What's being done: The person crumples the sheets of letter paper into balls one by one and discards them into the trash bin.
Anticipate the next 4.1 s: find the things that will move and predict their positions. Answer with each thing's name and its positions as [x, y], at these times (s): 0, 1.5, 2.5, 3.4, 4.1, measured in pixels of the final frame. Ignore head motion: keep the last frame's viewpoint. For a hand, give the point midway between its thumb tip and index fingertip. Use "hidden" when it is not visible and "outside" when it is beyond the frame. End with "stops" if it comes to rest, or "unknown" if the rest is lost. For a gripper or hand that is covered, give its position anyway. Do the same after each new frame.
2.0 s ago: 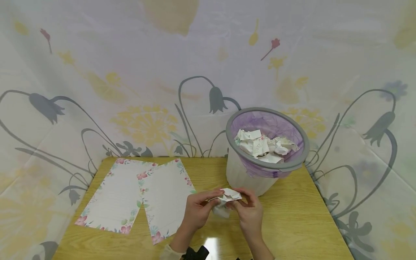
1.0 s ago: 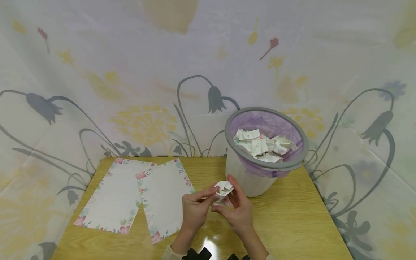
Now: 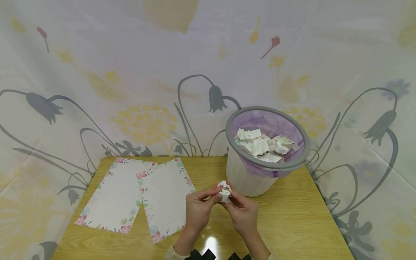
crumpled floral letter paper: [224, 192] [221, 196] [219, 197] [219, 201] [222, 196]
right hand: [225, 193] [226, 194] [219, 198] [218, 197] [225, 195]

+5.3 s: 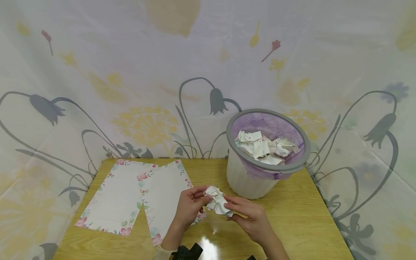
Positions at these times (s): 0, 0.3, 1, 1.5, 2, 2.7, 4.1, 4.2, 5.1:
crumpled floral letter paper: [218, 201] [218, 202] [219, 201] [219, 202] [219, 204] [222, 202] [219, 200] [219, 200] [214, 190]
left hand: [213, 191] [214, 193] [219, 196] [227, 202] [225, 201] [225, 199] [222, 198] [222, 198] [216, 188]
right hand: [227, 212] [226, 210] [222, 196] [223, 197] [224, 200] [230, 196] [316, 163] [316, 159] [303, 152]

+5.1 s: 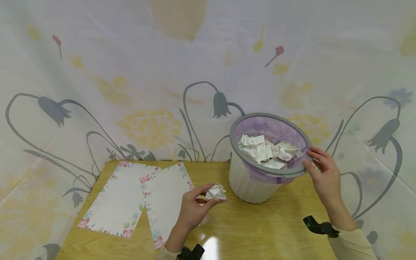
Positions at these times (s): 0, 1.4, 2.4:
crumpled floral letter paper: [216, 193] [253, 136] [277, 127]
left hand: [219, 191] [252, 136] [277, 127]

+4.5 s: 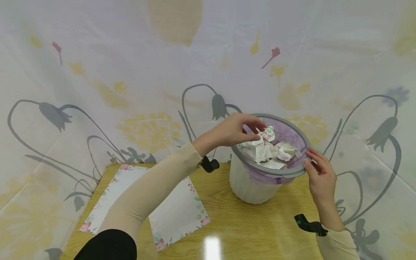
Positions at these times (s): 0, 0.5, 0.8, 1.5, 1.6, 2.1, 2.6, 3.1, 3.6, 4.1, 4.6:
floral letter paper sheet: [175, 207] [175, 207] [175, 207] [175, 207] [175, 207] [173, 203] [174, 203] [190, 207] [202, 209] stops
left hand: [264, 134] [223, 162] [189, 181] [158, 211] [157, 211] [159, 216] [166, 220] [182, 225] [193, 226] [193, 225] [195, 223]
right hand: [305, 156] [305, 156] [306, 156] [306, 157] [308, 158] [297, 186] [263, 204] [243, 211] [232, 218] [232, 217] [233, 211]

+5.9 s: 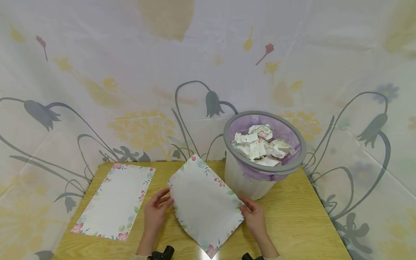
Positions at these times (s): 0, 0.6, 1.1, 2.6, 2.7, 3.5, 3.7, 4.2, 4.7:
floral letter paper sheet: [205, 204] [207, 206] [210, 199] [214, 191] [214, 193] [211, 199] [210, 200] [207, 202] [210, 205]
left hand: [172, 193] [187, 195] [203, 203] [204, 208] [204, 208] [204, 203] [206, 199] [205, 195] [206, 200]
right hand: [240, 201] [234, 198] [223, 194] [222, 194] [221, 194] [218, 204] [217, 204] [211, 208] [216, 207]

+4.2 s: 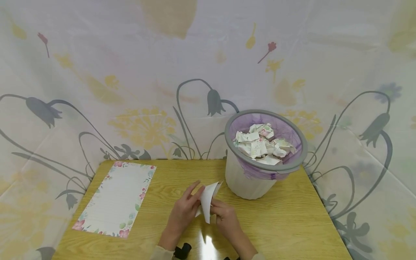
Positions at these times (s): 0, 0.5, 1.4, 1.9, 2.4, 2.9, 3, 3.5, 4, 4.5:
left hand: [206, 193] [207, 199] [206, 201] [209, 201] [208, 201] [193, 200] [192, 199] [191, 199] [200, 198] [210, 197]
right hand: [211, 207] [217, 205] [213, 193] [216, 195] [219, 196] [226, 197] [226, 197] [224, 200] [219, 203] [214, 201]

